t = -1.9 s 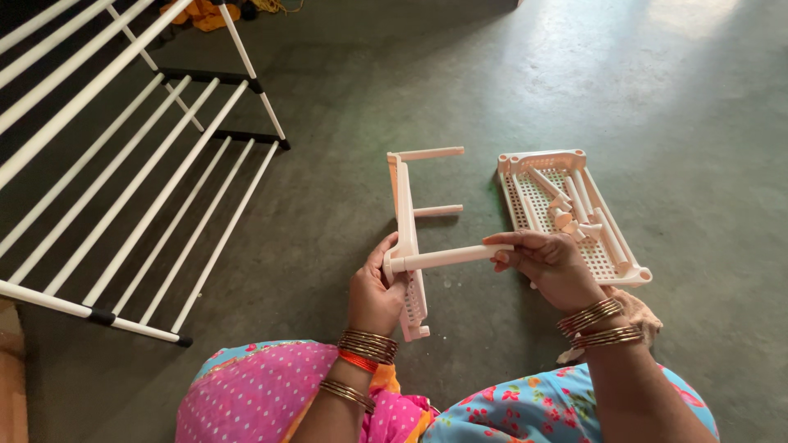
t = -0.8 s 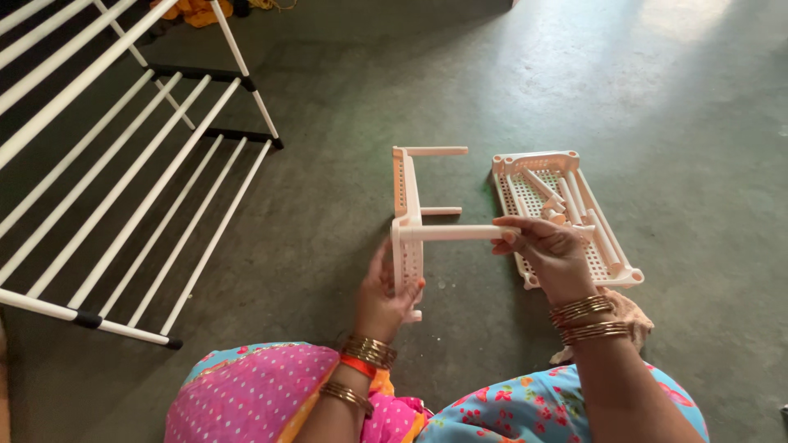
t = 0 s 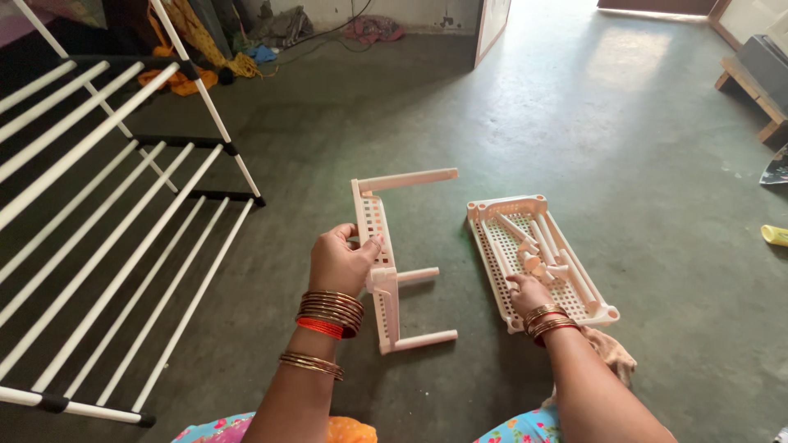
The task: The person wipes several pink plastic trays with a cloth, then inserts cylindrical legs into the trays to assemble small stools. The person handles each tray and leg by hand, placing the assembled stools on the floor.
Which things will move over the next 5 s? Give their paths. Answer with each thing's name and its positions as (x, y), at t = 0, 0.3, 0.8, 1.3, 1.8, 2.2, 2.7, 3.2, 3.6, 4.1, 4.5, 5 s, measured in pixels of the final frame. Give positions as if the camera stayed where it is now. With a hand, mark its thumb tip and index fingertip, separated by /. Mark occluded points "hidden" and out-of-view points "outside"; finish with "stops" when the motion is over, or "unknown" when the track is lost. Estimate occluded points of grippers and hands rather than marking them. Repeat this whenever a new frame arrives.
pink cylindrical leg: (414, 178) (414, 181) (420, 179) (421, 182) (420, 178) (420, 180) (419, 179) (421, 181) (426, 183) stops
pink cylindrical leg: (505, 263) (503, 266) (513, 264) (537, 225) (495, 257) (474, 274) (430, 280) (432, 285) (422, 284) (416, 274) (411, 276) (419, 284)
left hand: (378, 234)/(373, 231) (372, 225)/(360, 212) (379, 224)/(367, 212) (384, 222)/(375, 211) stops
right hand: (513, 288)/(508, 277) (518, 292)/(509, 279) (523, 282)/(523, 279) (546, 250)/(535, 239) (488, 249)/(477, 234) (493, 237)/(472, 237) (472, 248)/(458, 246) (467, 259)/(465, 254) (469, 261)/(465, 253) (471, 259)/(466, 250) (470, 267)/(463, 251) (494, 266)/(488, 248)

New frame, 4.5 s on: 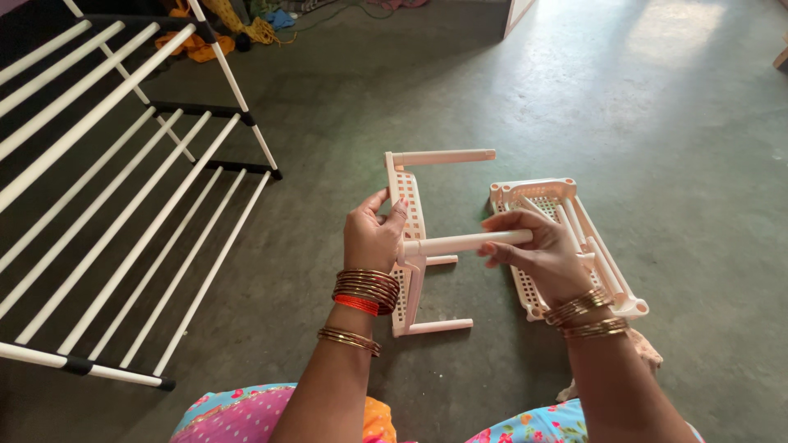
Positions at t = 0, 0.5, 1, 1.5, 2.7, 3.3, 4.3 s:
pink perforated tray with legs: (408, 245) (408, 247) (406, 246) (407, 248) (405, 248) (401, 247) (370, 276)
pink cylindrical leg: (451, 156) (453, 159) (450, 157) (449, 162) (446, 163) (443, 160) (280, 231)
pink cylindrical leg: (475, 241) (492, 242) (481, 239) (483, 241) (473, 245) (467, 247) (288, 314)
left hand: (404, 200)/(401, 187) (403, 199)/(401, 184) (403, 199)/(401, 184) (404, 201)/(402, 186) (403, 202)/(398, 187) (397, 202)/(395, 187) (285, 290)/(293, 284)
right hand: (494, 246)/(488, 229) (520, 246)/(513, 227) (513, 247)/(506, 228) (517, 248)/(510, 231) (508, 246)/(498, 230) (502, 248)/(490, 236) (621, 210)/(607, 208)

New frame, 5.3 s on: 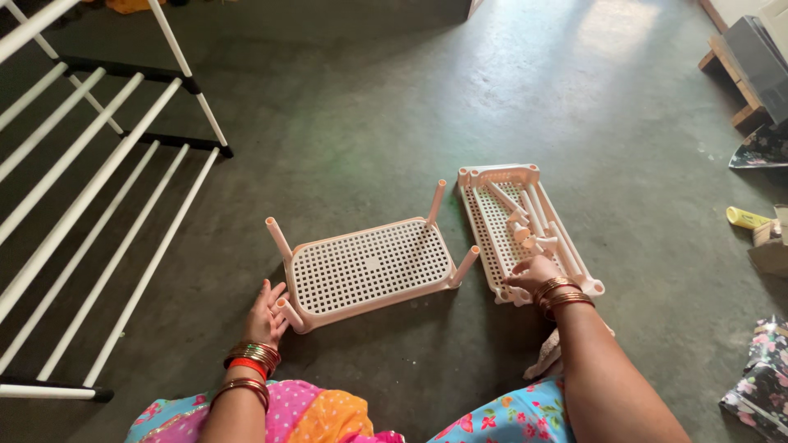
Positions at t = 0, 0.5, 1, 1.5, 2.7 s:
pink perforated tray: (529, 231) (523, 236) (508, 236) (535, 234) (544, 214)
left hand: (264, 283)/(283, 285) (245, 287)/(269, 277) (253, 317)/(255, 314) (361, 306)/(372, 307) (342, 307)/(353, 299)
right hand: (505, 278)/(514, 271) (545, 260)/(566, 248) (547, 288)/(553, 287) (580, 279)/(580, 274) (559, 243)/(573, 220)

